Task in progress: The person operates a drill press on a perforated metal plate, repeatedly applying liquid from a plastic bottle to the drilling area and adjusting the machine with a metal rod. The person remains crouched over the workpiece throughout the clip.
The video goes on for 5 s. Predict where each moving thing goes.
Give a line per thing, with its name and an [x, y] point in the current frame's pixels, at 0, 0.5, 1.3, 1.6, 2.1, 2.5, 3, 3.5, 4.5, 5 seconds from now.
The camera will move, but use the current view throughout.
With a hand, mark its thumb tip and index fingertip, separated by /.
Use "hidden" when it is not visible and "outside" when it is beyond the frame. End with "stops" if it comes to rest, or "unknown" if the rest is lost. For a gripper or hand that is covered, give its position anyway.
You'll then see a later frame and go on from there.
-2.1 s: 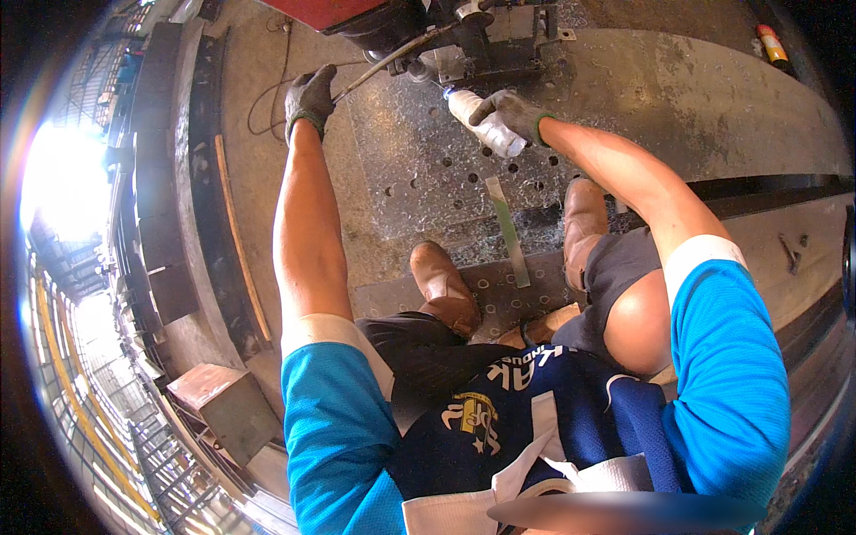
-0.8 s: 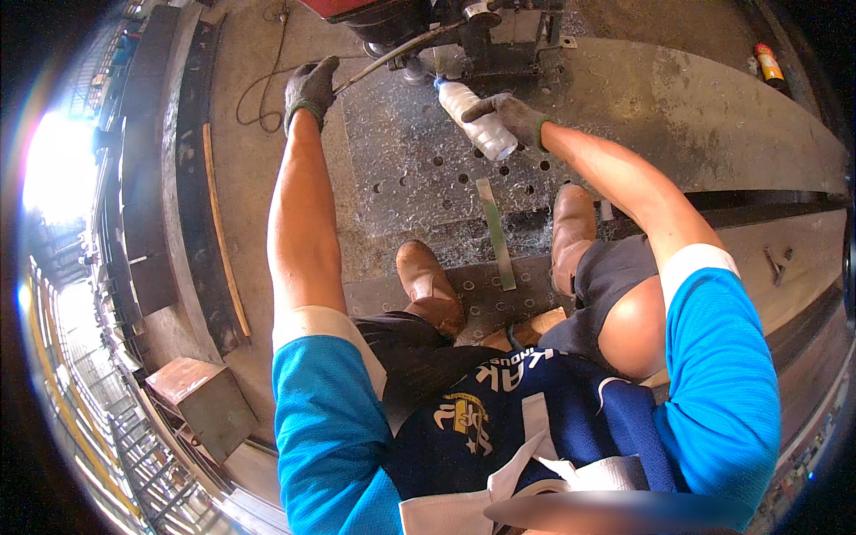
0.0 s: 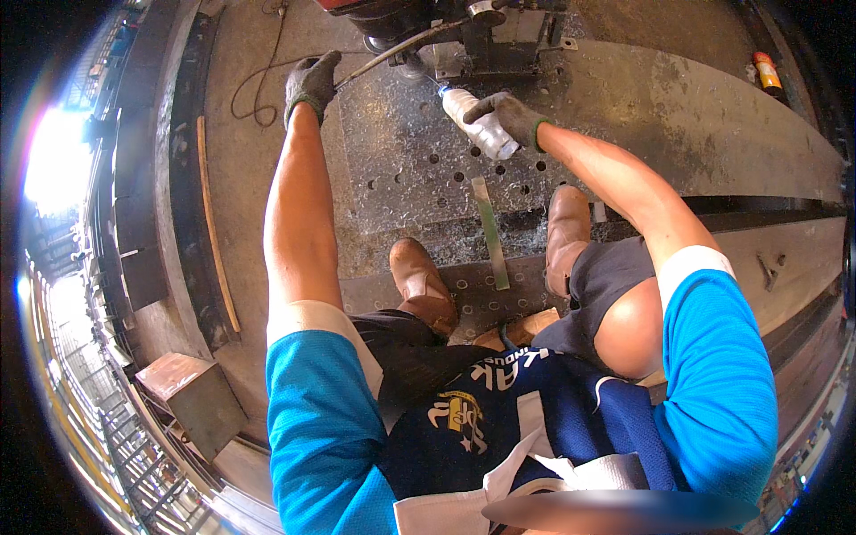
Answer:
plastic bottle with blue cap: [477, 123] [471, 123] [477, 126] [483, 123] [477, 123] [478, 119] [477, 116] [480, 127] [493, 120] [507, 123]
metal drill feed lever with black grip: [385, 56] [400, 46] [399, 53] [388, 58] [390, 57] [394, 55] [395, 55] [393, 57] [373, 56] [373, 56]
flat greenish metal strip: [491, 233] [491, 233] [491, 233] [491, 233] [491, 233] [491, 233] [491, 233] [491, 233] [491, 233] [426, 155]
left hand: [338, 55]/[330, 65] [336, 57]/[331, 70] [340, 57]/[337, 69] [344, 54]/[337, 67] [345, 59]/[335, 71] [353, 60]/[338, 69] [349, 62]/[340, 74] [349, 63]/[342, 74] [484, 237]/[459, 231] [438, 182]/[435, 187]
right hand: [475, 112]/[464, 122] [474, 112]/[462, 121] [484, 123]/[477, 120] [478, 120]/[470, 121] [474, 115]/[463, 121] [474, 117]/[473, 124] [482, 107]/[472, 119] [475, 119]/[477, 123] [501, 101]/[488, 108] [513, 111]/[504, 121]

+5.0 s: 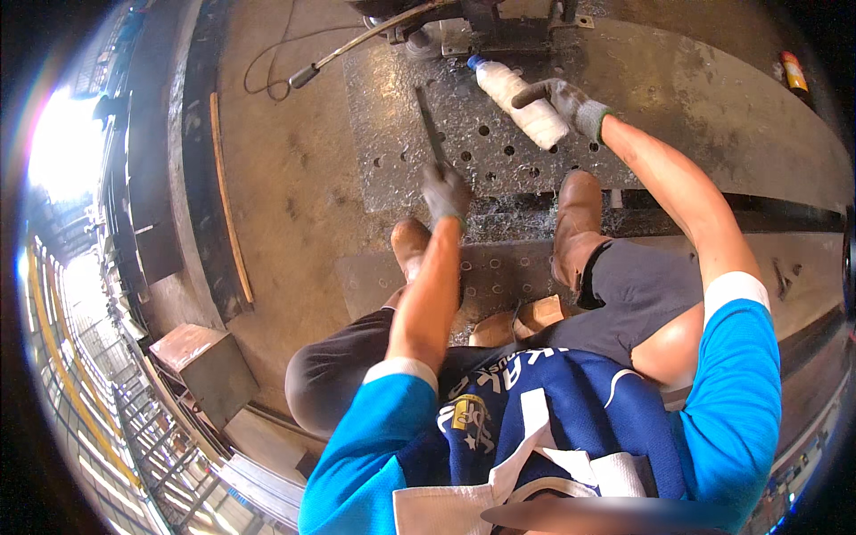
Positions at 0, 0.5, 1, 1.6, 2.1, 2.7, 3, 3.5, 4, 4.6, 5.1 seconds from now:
plastic bottle with blue cap: [518, 103] [509, 95] [506, 97] [500, 101] [492, 101] [489, 99] [490, 99] [479, 88] stops
metal drill feed lever with black grip: [366, 35] [366, 35] [366, 35] [366, 35] [366, 35] [366, 35] [366, 35] [363, 40] [392, 41] [400, 37] [401, 39]
flat greenish metal strip: [431, 135] [445, 162] [416, 100] [292, 197] [500, 193] [488, 215] [491, 224] stops
left hand: [445, 162]/[442, 166] [428, 175]/[426, 174] [413, 121]/[412, 128] [316, 207]/[319, 212] [488, 228]/[485, 223] [495, 250]/[484, 249] [484, 249]/[462, 242] [334, 75]/[316, 60] [353, 83]/[345, 77] [358, 76]/[350, 73] [356, 80]/[351, 74]
right hand: [524, 91]/[515, 101] [523, 85]/[508, 96] [518, 86]/[508, 94] [493, 95]/[487, 98] [488, 94]/[478, 96] [485, 87]/[474, 94] [490, 84]/[475, 95] [472, 87]/[471, 93] [473, 79]/[463, 85] [475, 86]/[472, 85] [484, 73]/[468, 89]

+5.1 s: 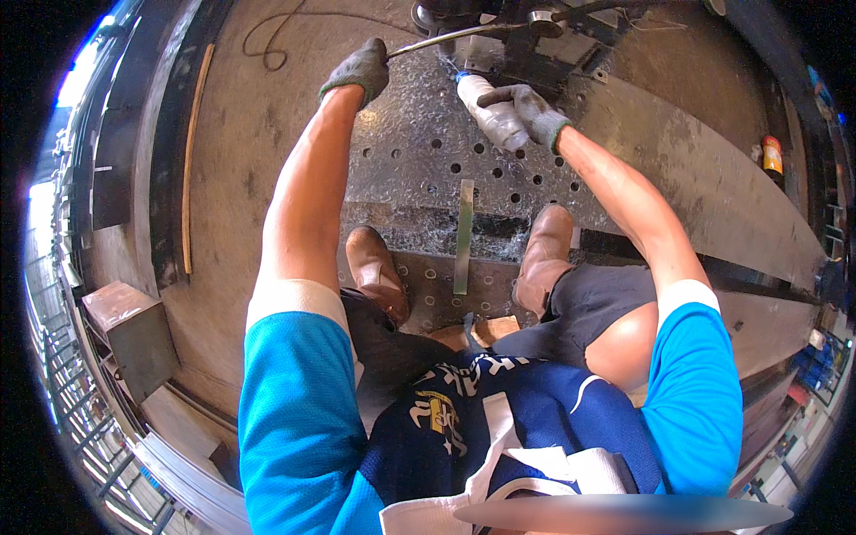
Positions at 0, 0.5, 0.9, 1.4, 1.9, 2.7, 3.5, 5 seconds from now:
right hand: [498, 94]/[478, 104] [486, 100]/[480, 99] [481, 99]/[477, 100] [481, 98]/[476, 99] [479, 100]/[475, 100] [484, 100]/[472, 103] stops

